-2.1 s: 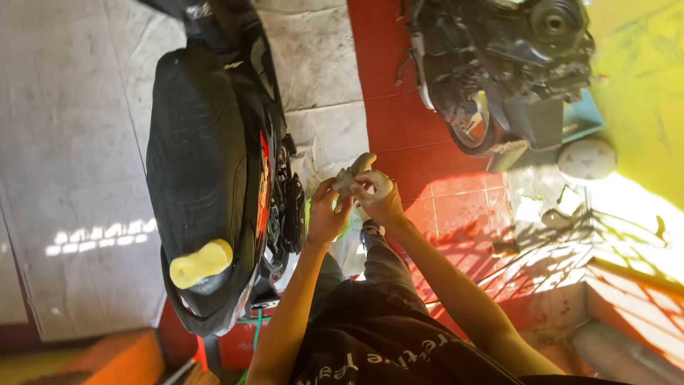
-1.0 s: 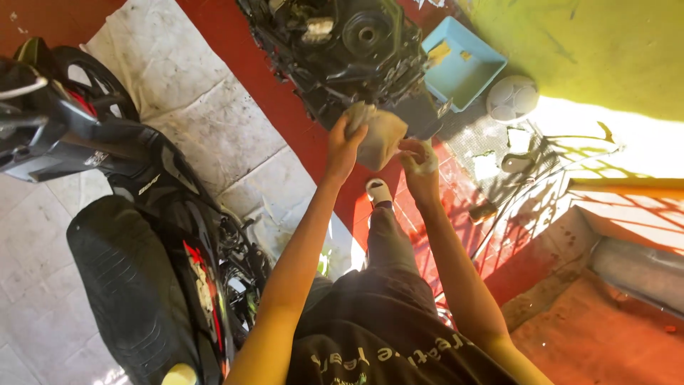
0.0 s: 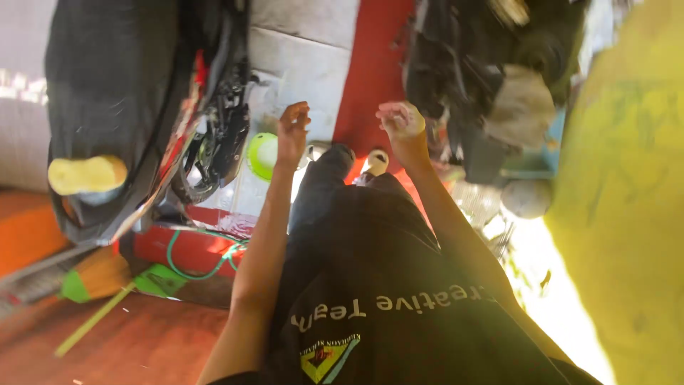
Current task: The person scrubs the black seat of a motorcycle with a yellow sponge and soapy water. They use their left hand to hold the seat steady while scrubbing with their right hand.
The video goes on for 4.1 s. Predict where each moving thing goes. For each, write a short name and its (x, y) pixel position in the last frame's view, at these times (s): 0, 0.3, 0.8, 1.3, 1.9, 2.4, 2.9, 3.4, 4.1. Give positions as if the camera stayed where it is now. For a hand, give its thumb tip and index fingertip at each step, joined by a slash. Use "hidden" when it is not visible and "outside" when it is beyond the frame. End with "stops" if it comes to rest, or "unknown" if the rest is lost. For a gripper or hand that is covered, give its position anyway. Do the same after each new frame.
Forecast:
yellow sponge: (87, 174) (87, 174) (113, 160) (98, 166) outside (189, 48) (164, 86) outside outside
left hand: (304, 111)/(306, 104) (271, 149)/(273, 142) (218, 150)/(211, 144) (238, 154)/(225, 155) (227, 151)/(220, 144) (232, 150)/(220, 145) (239, 136)/(228, 137) (248, 39)/(215, 49) (247, 45)/(217, 50)
right hand: (384, 119)/(381, 107) (341, 129)/(332, 121) (260, 127)/(233, 95) (235, 142)/(220, 141) outside (325, 12)/outside (284, 108)/(259, 109) outside outside

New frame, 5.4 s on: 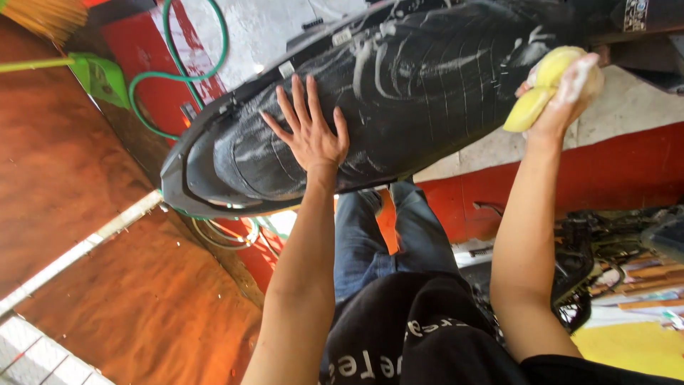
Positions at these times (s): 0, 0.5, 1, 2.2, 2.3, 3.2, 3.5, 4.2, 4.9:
yellow sponge: (543, 88) (402, 139) (400, 158) (563, 225) (563, 218) (471, 148) (468, 143) (580, 48) (430, 161)
right hand: (591, 65)/(550, 68) (389, 168)/(417, 98) (383, 163)/(385, 138) (511, 222)/(557, 193) (568, 259)/(549, 208) (492, 133)/(472, 125) (460, 138)/(491, 111) (580, 15)/(585, 6) (410, 165)/(440, 154)

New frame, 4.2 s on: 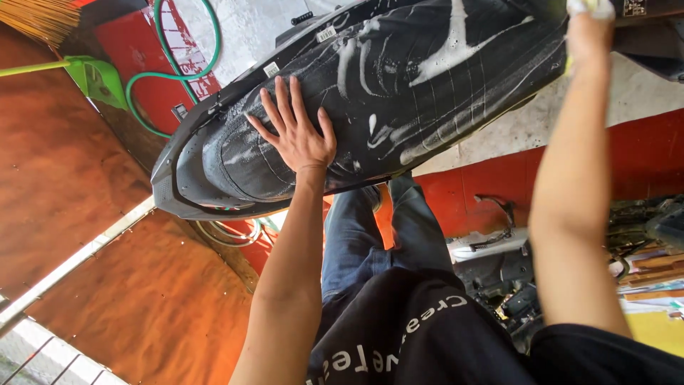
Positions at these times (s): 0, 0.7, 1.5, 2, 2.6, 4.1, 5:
yellow sponge: (574, 37) (420, 160) (587, 31) (392, 30) outside (364, 148) (364, 148)
left hand: (321, 108)/(292, 78) (325, 117)/(296, 84) (327, 113)/(296, 82) (325, 117)/(294, 86) (333, 116)/(303, 86) (325, 119)/(302, 88) (318, 119)/(295, 92)
right hand: (573, 2)/outside (400, 164)/(430, 152) (589, 20)/(589, 11) (370, 53)/(366, 29) outside (416, 117)/(436, 77) (492, 78)/(501, 39)

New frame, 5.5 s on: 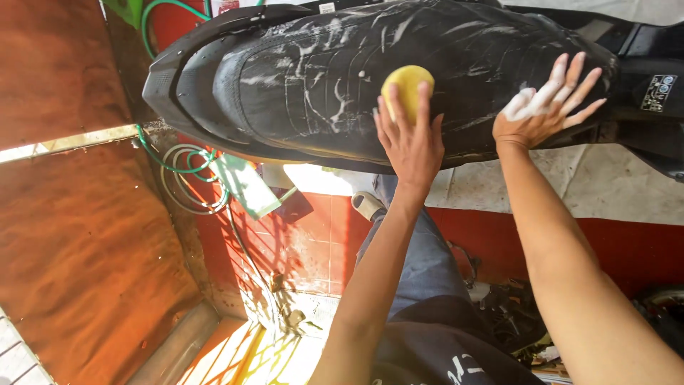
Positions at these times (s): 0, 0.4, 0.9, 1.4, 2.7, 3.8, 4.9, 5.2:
yellow sponge: (407, 98) (288, 108) (398, 80) (227, 57) (337, 164) (327, 71) (466, 48) (411, 106)
left hand: (439, 113)/(424, 86) (297, 138)/(287, 99) (400, 102)/(411, 62) (242, 100)/(212, 50) (344, 155)/(347, 156) (330, 111)/(337, 61) (479, 63)/(502, 23) (408, 124)/(431, 94)
right hand: (540, 87)/(564, 55) (534, 87)/(557, 52) (530, 86)/(560, 48) (524, 80)/(557, 39) (526, 82)/(555, 41) (542, 88)/(565, 51) (548, 83)/(566, 53) (544, 89)/(567, 54)

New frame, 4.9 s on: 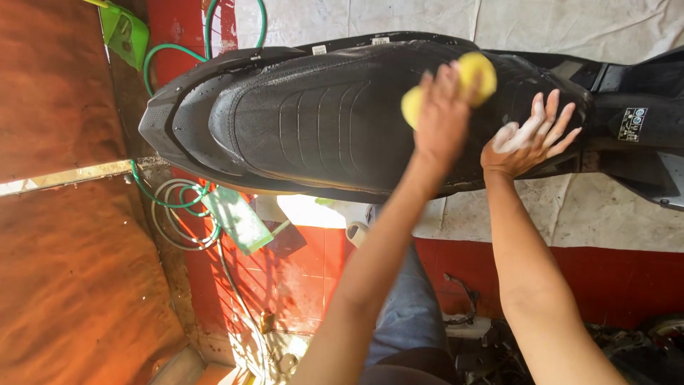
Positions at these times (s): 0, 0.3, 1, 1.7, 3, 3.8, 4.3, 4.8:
yellow sponge: (449, 91) (401, 141) (429, 139) (436, 145) (436, 145) (531, 101) (490, 92) (527, 89)
left hand: (462, 103)/(480, 70) (399, 157)/(419, 131) (445, 155)/(448, 115) (420, 97)/(404, 55) (437, 89)/(429, 54) (438, 93)/(428, 63) (432, 91)/(424, 61) (440, 92)/(431, 65)
right hand: (523, 123)/(537, 96) (520, 127)/(538, 97) (524, 131)/(534, 102) (526, 132)/(534, 106) (483, 138)/(508, 115) (526, 97)/(544, 96) (466, 102)/(486, 82) (510, 99)/(535, 75)

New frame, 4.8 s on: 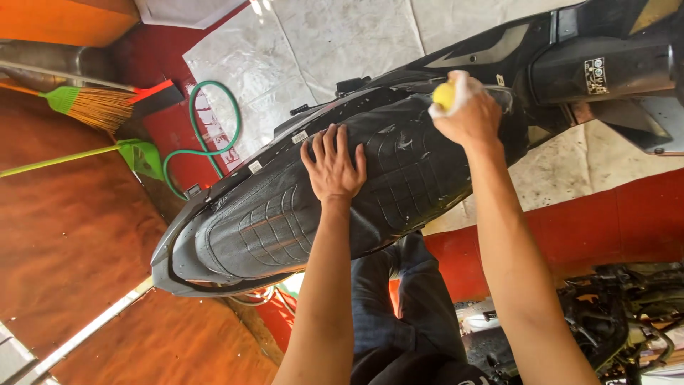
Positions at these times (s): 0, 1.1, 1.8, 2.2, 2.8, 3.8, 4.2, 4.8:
yellow sponge: (446, 96) (465, 77) (456, 150) (521, 109) (471, 179) (455, 204) (534, 130) (469, 204)
left hand: (360, 146)/(343, 127) (348, 146)/(331, 127) (350, 134)/(334, 118) (346, 135)/(331, 112) (407, 128)/(388, 112) (406, 138)/(391, 119) stops
right hand: (435, 110)/(449, 79) (455, 93)/(470, 71) (441, 154)/(446, 136) (514, 111)/(520, 96) (446, 180)/(466, 166) (423, 213)/(443, 197) (533, 126)/(546, 113) (466, 197)/(490, 185)

